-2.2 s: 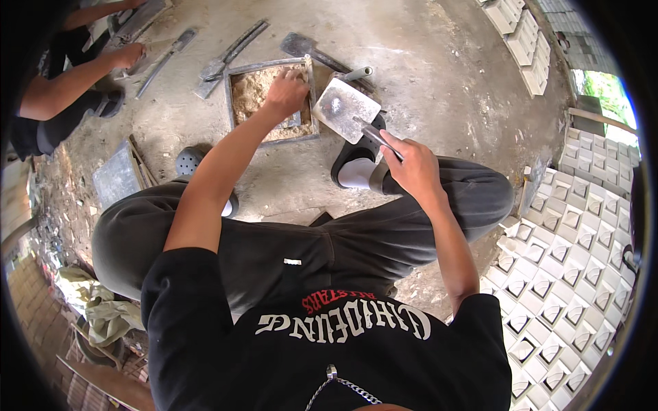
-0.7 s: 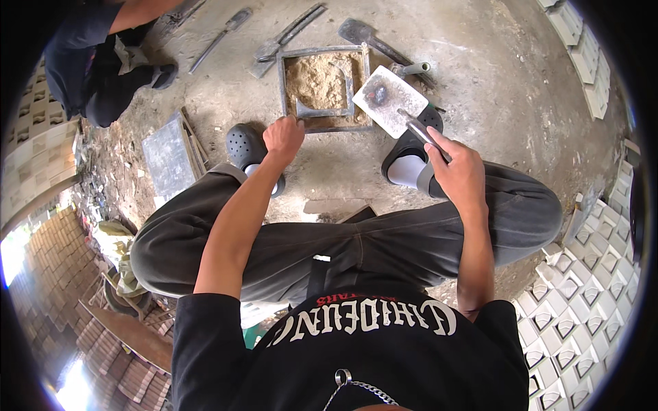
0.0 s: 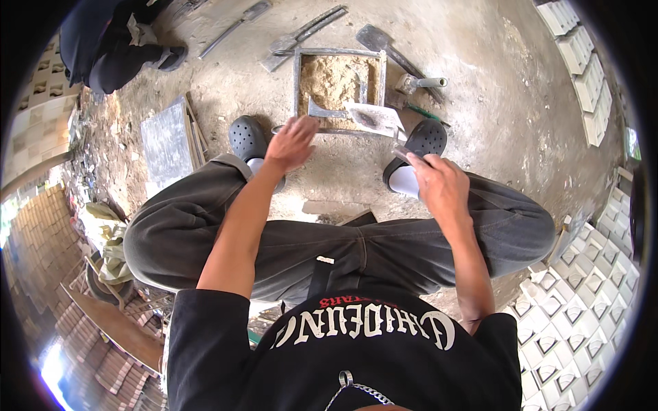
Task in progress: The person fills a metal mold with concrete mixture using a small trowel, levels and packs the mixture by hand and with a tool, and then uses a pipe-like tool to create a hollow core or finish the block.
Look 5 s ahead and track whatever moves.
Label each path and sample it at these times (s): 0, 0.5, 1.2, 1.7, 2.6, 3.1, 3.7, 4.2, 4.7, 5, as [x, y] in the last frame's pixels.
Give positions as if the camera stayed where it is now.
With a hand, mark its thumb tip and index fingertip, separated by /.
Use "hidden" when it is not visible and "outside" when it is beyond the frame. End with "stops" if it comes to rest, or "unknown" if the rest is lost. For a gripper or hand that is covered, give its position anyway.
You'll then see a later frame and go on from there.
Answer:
small square-bladed trowel with dark handle: [387, 127] [347, 118] [419, 41] [456, 64] [452, 72] stops
metal tamper with pipe handle and square head: [422, 83] [422, 83] [422, 83] [422, 83] [422, 83] [422, 83] [422, 83] [414, 78] [424, 78] [394, 76]
left hand: [316, 148]/[318, 122] [319, 121]/[303, 95] [349, 110]/[338, 79] [354, 115]/[338, 79] [377, 114]/[378, 78] [379, 126]/[381, 87] [341, 137]/[331, 100] [336, 130]/[318, 95] [341, 137]/[291, 107] [338, 141]/[295, 110]
right hand: [422, 170]/[413, 155] [383, 166]/[374, 148] [434, 98]/[441, 83] [461, 81]/[469, 80] [464, 71]/[452, 67] [467, 90]/[447, 80] [455, 88]/[445, 83] [416, 74]/[418, 69] [436, 53]/[434, 68] [430, 55]/[428, 80]

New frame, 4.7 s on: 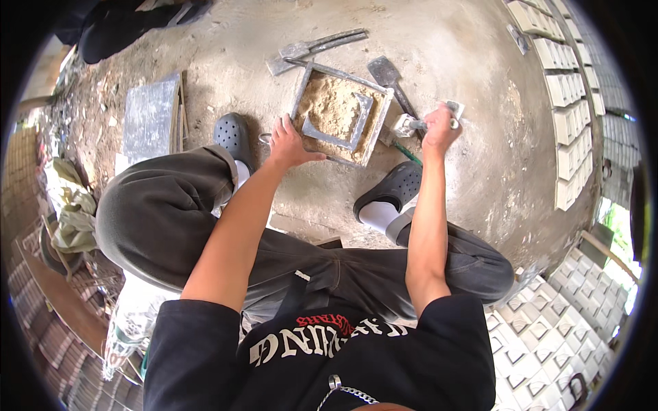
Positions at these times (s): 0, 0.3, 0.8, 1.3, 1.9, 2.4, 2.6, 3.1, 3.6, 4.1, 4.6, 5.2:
metal tamper with pipe handle and square head: [423, 125] [401, 123] [359, 128] [369, 127] [415, 138] [368, 115] [353, 122] [350, 124] [351, 123] [348, 121] [348, 118] [341, 117]
left hand: [323, 159]/[282, 117] [319, 161]/[284, 120] [321, 162]/[287, 118] [327, 154]/[296, 112] [363, 157]/[347, 117] [323, 153]/[283, 120] [329, 156]/[285, 126] unknown
right hand: [441, 105]/[435, 118] [442, 114]/[431, 136] [378, 110]/[371, 123] [400, 112]/[392, 131] [464, 136]/[451, 161] [398, 101]/[385, 119] [361, 98]/[353, 112] [360, 102]/[352, 110] [366, 104]/[356, 116] [360, 96]/[352, 112] [361, 88]/[350, 106] [354, 85]/[346, 108]

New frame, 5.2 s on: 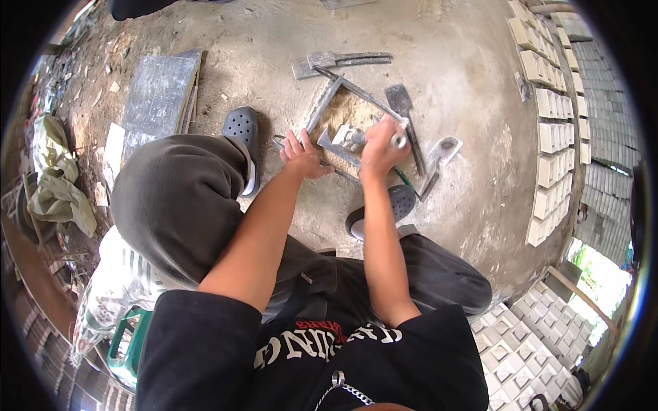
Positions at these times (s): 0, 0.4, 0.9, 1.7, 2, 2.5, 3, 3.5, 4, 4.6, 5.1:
metal tamper with pipe handle and square head: [366, 139] [377, 133] [366, 141] [364, 131] [356, 122] [362, 123] [365, 125] [359, 133] [361, 132] [372, 133] [371, 136]
right hand: [388, 114]/[375, 133] [399, 115]/[385, 131] [379, 121]/[367, 132] [375, 107]/[370, 127] [368, 101]/[363, 120] [371, 97]/[365, 115] [368, 104]/[365, 123] [363, 111]/[358, 127] [355, 122]/[358, 139] [366, 120]/[372, 137] [364, 125]/[372, 142]

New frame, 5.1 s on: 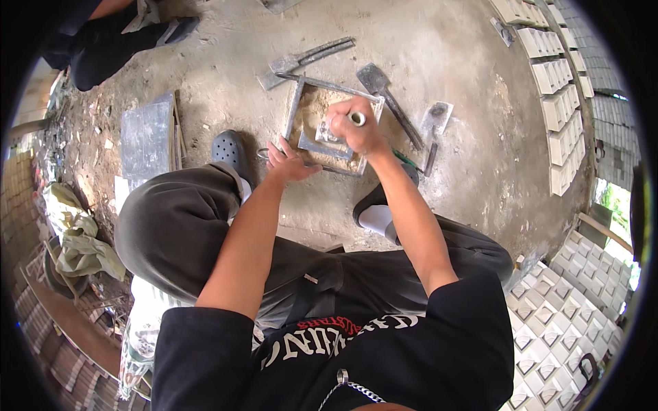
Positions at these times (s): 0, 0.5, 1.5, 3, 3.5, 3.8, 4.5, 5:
metal tamper with pipe handle and square head: [338, 126] [327, 128] [346, 117] [326, 127] [332, 119] [327, 122] [358, 116] [340, 137]
right hand: [327, 118]/[342, 132] [314, 115]/[323, 130] [355, 91]/[351, 111] [332, 106]/[328, 121] [343, 90]/[340, 109] [329, 102]/[330, 121] [376, 96]/[371, 116] [335, 138]/[340, 148]

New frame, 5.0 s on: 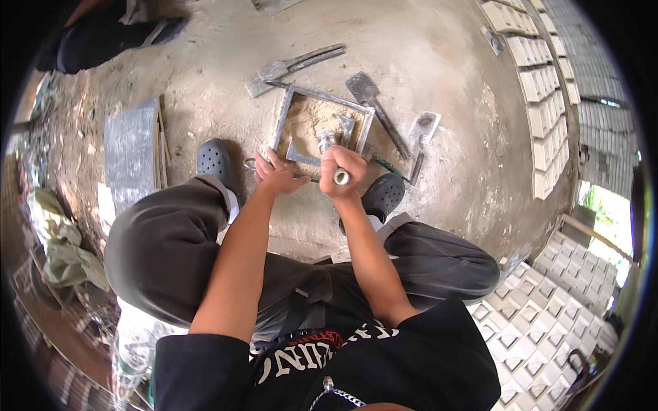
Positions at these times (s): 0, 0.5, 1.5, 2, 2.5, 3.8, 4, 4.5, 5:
metal tamper with pipe handle and square head: [332, 153] [321, 142] [323, 135] [335, 156] [335, 152] [346, 134] [343, 140] [340, 133] [343, 132]
left hand: [310, 181]/[265, 150] [304, 176]/[258, 143] [286, 163]/[265, 114] [295, 177]/[270, 126] [300, 181]/[271, 131] [308, 181]/[280, 129] stops
right hand: [326, 155]/[331, 164] [315, 121]/[319, 138] [308, 123]/[311, 134] [316, 145]/[328, 165] [326, 153]/[335, 169] [359, 126]/[361, 144] [358, 131]/[364, 151] [345, 131]/[353, 144] [351, 125]/[355, 140]

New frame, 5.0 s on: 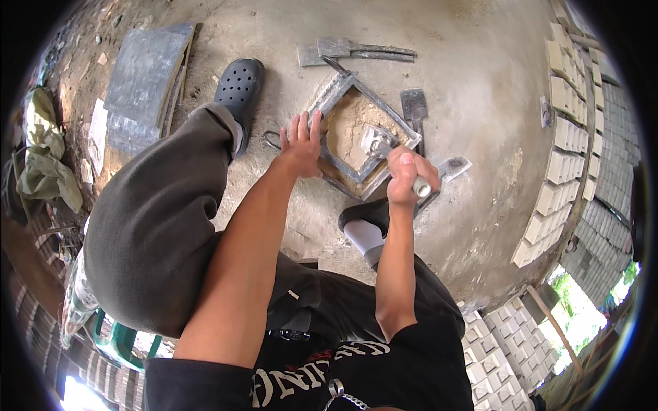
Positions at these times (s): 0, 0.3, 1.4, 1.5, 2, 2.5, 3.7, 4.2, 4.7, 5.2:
metal tamper with pipe handle and square head: [393, 157] [390, 162] [379, 171] [381, 177] [381, 170] [376, 166] [374, 158] [378, 145] [386, 134] [382, 123]
right hand: [405, 156]/[400, 170] [399, 158]/[393, 172] [400, 164]/[388, 179] [404, 172]/[391, 187] [404, 164]/[391, 184] [394, 155]/[387, 175] [388, 148]/[385, 168] [391, 134]/[391, 156] [409, 121]/[402, 143] [409, 108]/[399, 130]

